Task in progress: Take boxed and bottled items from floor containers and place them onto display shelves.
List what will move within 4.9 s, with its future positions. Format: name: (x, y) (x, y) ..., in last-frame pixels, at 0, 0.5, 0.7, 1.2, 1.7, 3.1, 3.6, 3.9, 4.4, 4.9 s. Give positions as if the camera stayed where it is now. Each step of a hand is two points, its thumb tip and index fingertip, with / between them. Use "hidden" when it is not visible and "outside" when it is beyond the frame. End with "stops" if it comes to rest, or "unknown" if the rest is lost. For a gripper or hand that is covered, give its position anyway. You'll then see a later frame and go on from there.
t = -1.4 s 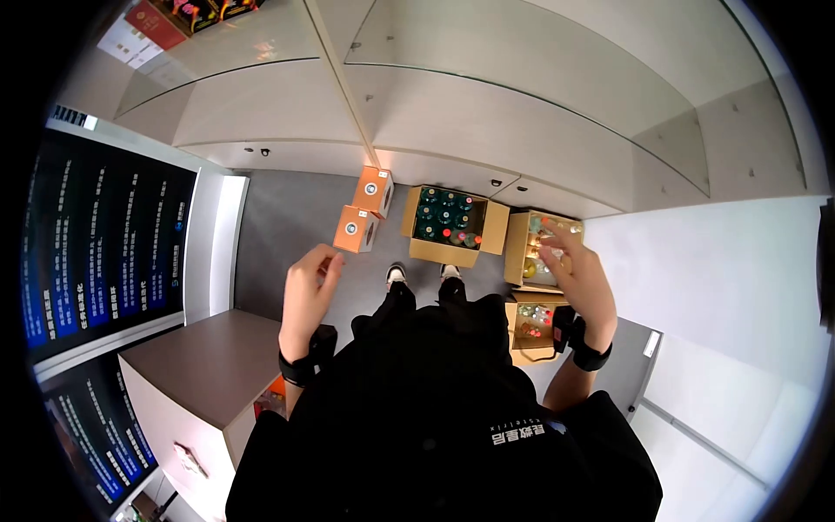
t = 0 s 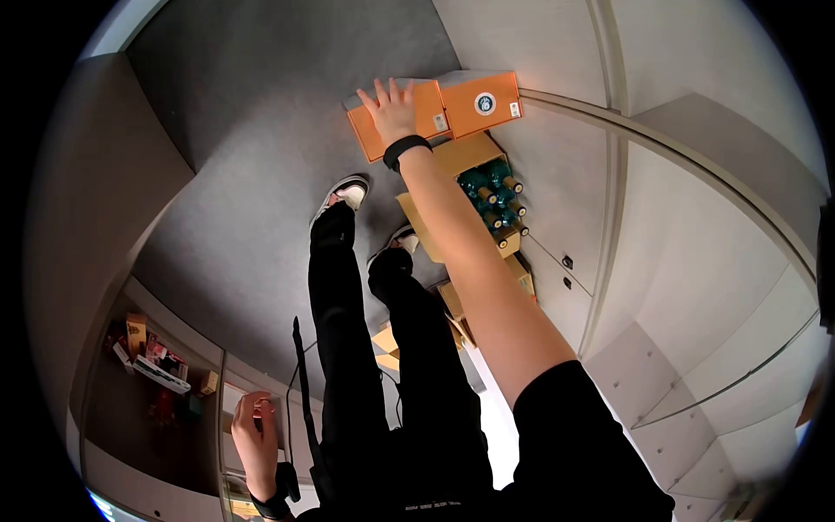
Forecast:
white and orange liquor box: (397, 119) (391, 115) (396, 115) (390, 174) outside outside hidden hidden hidden hidden
left hand: (263, 401)/(266, 395) (281, 400)/(283, 391) (284, 402)/(286, 393) (319, 439)/(310, 422) unknown
right hand: (383, 106)/(358, 81) (383, 118)/(351, 95) (378, 116)/(351, 93) (396, 209)/(394, 121) unknown

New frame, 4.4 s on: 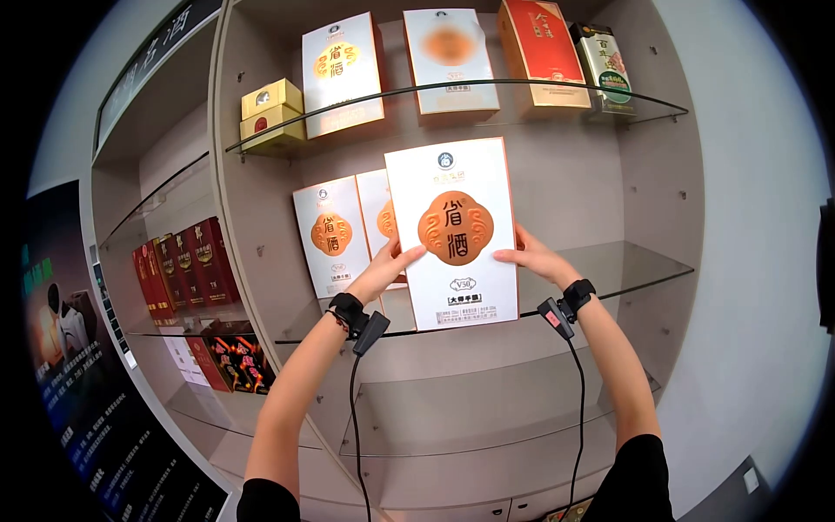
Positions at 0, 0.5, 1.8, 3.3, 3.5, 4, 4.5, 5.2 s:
white and orange liquor box: (455, 234) (482, 227) (479, 217) (487, 226) stops
left hand: (424, 243)/(414, 231) (451, 244)/(443, 227) (407, 334)/(399, 306) outside outside outside outside outside
right hand: (494, 252)/(498, 215) (505, 258)/(524, 219) (492, 257)/(487, 202) outside outside outside outside outside

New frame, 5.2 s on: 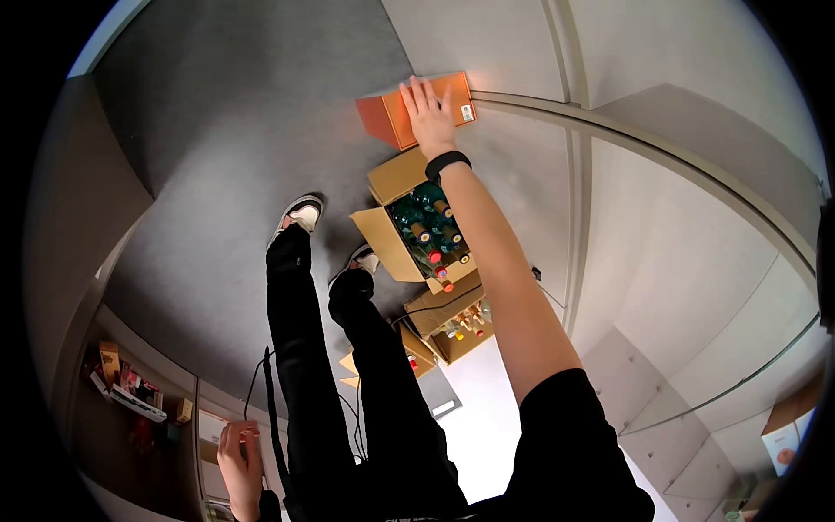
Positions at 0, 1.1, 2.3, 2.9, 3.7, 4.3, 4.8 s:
white and orange liquor box: (420, 111) outside outside outside hidden (733, 512) (729, 508)

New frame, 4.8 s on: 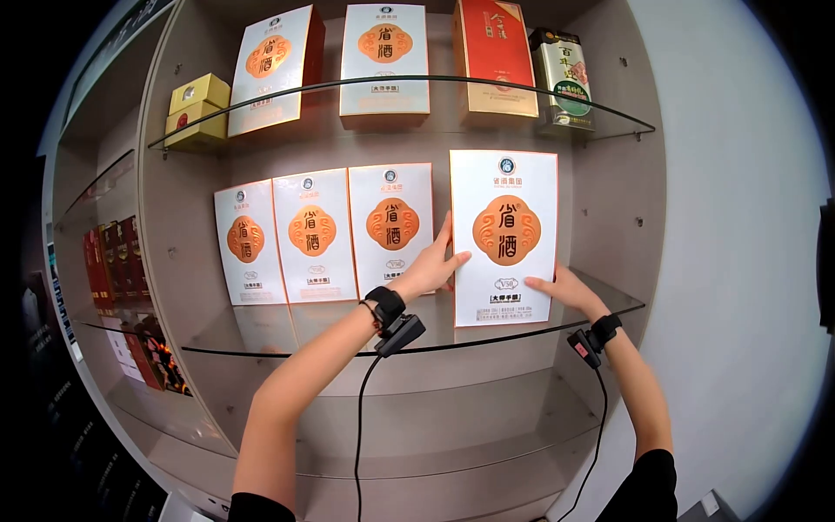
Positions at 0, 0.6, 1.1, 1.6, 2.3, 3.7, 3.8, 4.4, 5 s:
white and orange liquor box: (504, 238) (499, 234) (475, 227) stops
left hand: (468, 249)/(447, 205) (467, 287)/(480, 247) (455, 280)/(454, 246) (455, 279)/(456, 245) (373, 453)/(383, 425) outside outside outside outside
right hand: (525, 277)/(533, 249) (518, 266)/(529, 247) (492, 252)/(507, 254) (486, 258)/(505, 258) (496, 353)/(490, 331) outside outside outside outside

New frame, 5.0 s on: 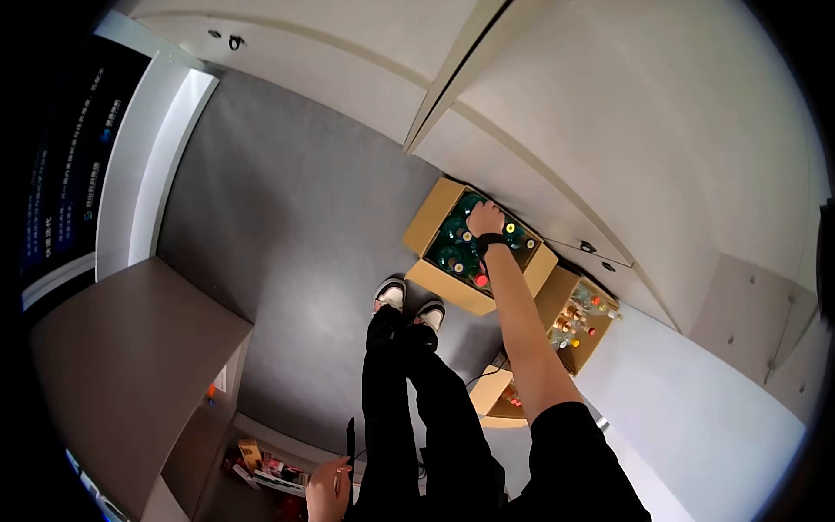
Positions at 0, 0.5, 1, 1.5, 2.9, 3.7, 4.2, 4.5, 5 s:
teal glass bottle with gold cap: hidden (470, 209) (478, 214) (533, 361) hidden hidden hidden hidden hidden
left hand: (344, 465)/(346, 456) (341, 454)/(346, 449) (333, 465)/(336, 456) (381, 499)/(358, 468) unknown
right hand: (472, 212)/(479, 208) (476, 208)/(478, 209) (499, 211)/(500, 213) (593, 370)/(611, 349) unknown

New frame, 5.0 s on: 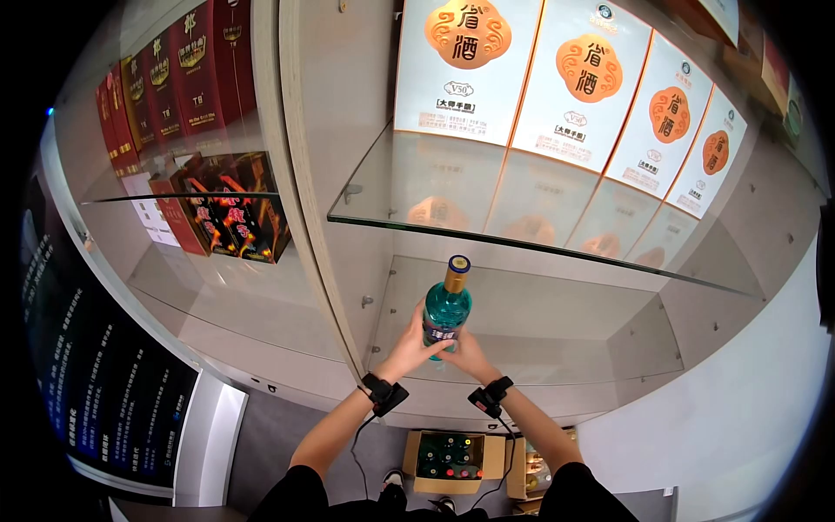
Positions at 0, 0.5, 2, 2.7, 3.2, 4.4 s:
teal glass bottle with gold cap: (445, 313) (440, 293) (405, 246) stops
left hand: (451, 340)/(429, 293) (423, 357)/(417, 333) (421, 361)/(423, 339) (418, 362)/(424, 339) (415, 409)/(424, 407) (384, 500)/(392, 504)
right hand: (433, 351)/(443, 315) (426, 326)/(446, 298) (400, 282)/(420, 261) (483, 445)/(478, 437) (506, 504)/(506, 500) (468, 454)/(465, 456)

